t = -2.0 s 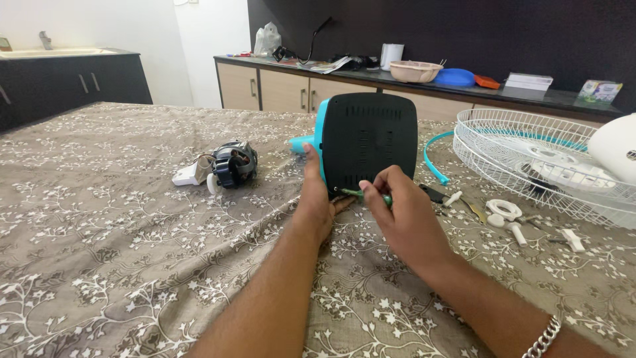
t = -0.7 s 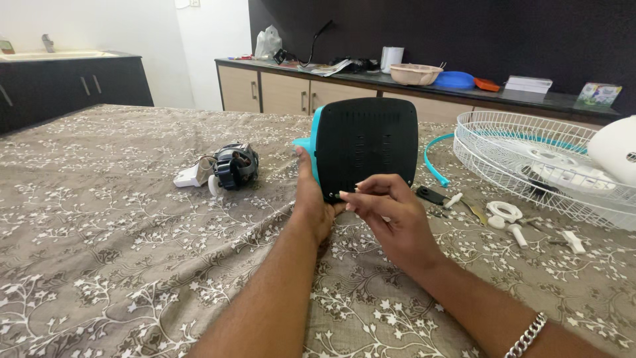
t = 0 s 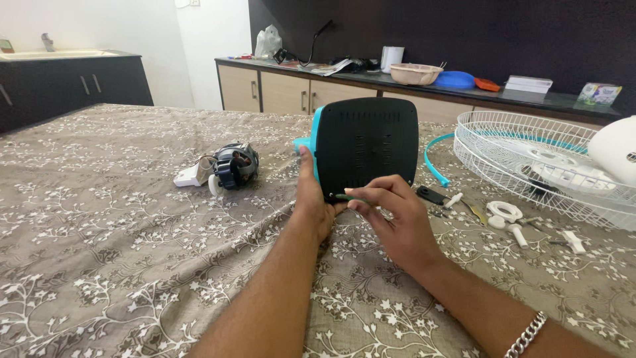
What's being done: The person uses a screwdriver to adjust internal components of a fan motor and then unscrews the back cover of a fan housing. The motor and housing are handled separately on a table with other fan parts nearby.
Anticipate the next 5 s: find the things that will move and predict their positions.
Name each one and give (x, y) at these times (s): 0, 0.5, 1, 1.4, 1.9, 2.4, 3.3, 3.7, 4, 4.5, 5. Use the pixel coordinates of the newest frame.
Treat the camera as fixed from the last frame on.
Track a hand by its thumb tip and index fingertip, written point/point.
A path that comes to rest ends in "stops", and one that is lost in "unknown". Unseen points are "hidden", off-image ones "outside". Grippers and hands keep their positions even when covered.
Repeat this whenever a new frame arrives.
left hand: (298, 148)/(336, 154) (302, 149)/(336, 155) (310, 148)/(334, 154) (324, 147)/(327, 163) stops
right hand: (353, 206)/(349, 187) (356, 202)/(357, 193) (359, 201)/(365, 177) (366, 199)/(368, 189) (364, 203)/(369, 195) (363, 202)/(370, 197) (356, 209)/(351, 191) (356, 210)/(354, 200) (360, 208)/(353, 189) stops

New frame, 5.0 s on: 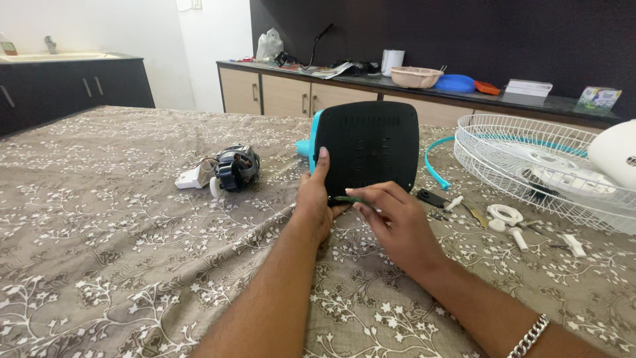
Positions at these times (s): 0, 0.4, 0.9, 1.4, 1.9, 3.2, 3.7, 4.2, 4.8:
black and turquoise fan base housing: (364, 151) (365, 150) (361, 151) (358, 155) (358, 151) (317, 131) (310, 125) (320, 138) (302, 130)
green-handled screwdriver: (357, 200) (359, 202) (375, 185) (364, 177) (352, 178) (390, 176) (408, 160) (434, 134) (376, 208)
left hand: (321, 149)/(326, 164) (322, 149)/(326, 165) (340, 174)/(306, 152) (331, 184)/(301, 162) (331, 181)/(299, 156) (256, 138)/(257, 142) (333, 161)/(295, 155) (340, 180)/(316, 170) (340, 172)/(329, 167)
right hand: (358, 210)/(350, 192) (355, 210)/(355, 202) (379, 183)/(378, 169) (368, 164)/(370, 166) (355, 166)/(356, 165) (362, 173)/(368, 169) (399, 136)/(391, 141) (442, 128)/(438, 123) (371, 195)/(350, 194)

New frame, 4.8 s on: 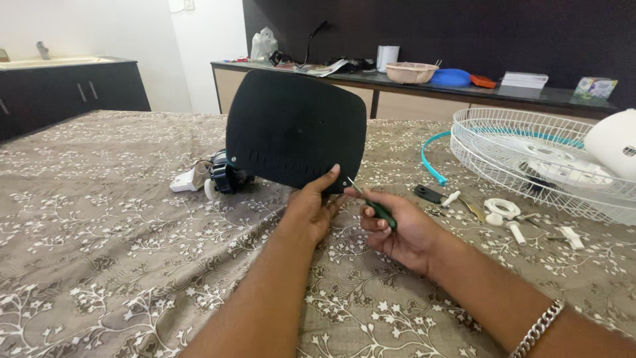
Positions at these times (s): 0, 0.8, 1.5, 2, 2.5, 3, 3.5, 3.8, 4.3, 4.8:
black and turquoise fan base housing: (296, 129) (311, 121) (312, 121) (321, 116) (331, 120) (334, 122) (326, 131) (319, 137) (317, 141) (309, 130)
green-handled screwdriver: (374, 206) (373, 218) (376, 219) (378, 222) (389, 229) (402, 226) (415, 223) (415, 210) (414, 186) (414, 161)
left hand: (336, 170)/(325, 166) (347, 176)/(337, 166) (348, 177)/(340, 166) (351, 180)/(341, 167) (355, 175)/(346, 168) (358, 177)/(348, 170) (355, 182)/(343, 170) (351, 182)/(337, 172) (350, 183)/(333, 170) (335, 164)/(343, 168)
right hand: (368, 193)/(347, 193) (365, 196)/(358, 205) (369, 197)/(360, 204) (368, 202)/(358, 206) (370, 203)/(360, 209) (374, 212)/(371, 205) (369, 202)/(370, 219) (374, 205)/(380, 209) (373, 202)/(377, 199) (416, 147)/(398, 153)

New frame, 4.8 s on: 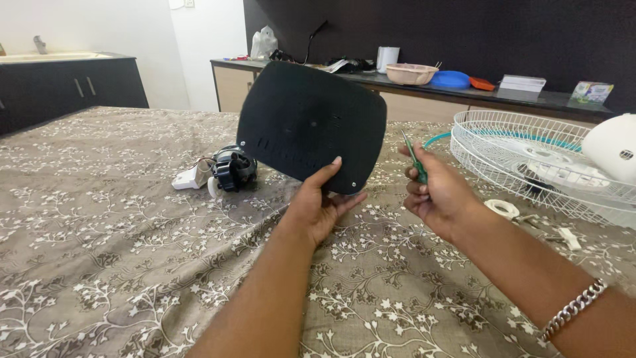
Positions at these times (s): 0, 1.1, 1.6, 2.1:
black and turquoise fan base housing: (312, 126) (346, 137) (355, 139) (354, 142)
green-handled screwdriver: (415, 160) (371, 207) (357, 208) (355, 213)
left hand: (338, 160)/(344, 166) (335, 166)/(333, 166) (333, 169)/(326, 167) (339, 181)/(334, 172)
right hand: (418, 146)/(399, 152) (369, 214)/(376, 202) (365, 204)/(362, 224) (364, 210)/(346, 219)

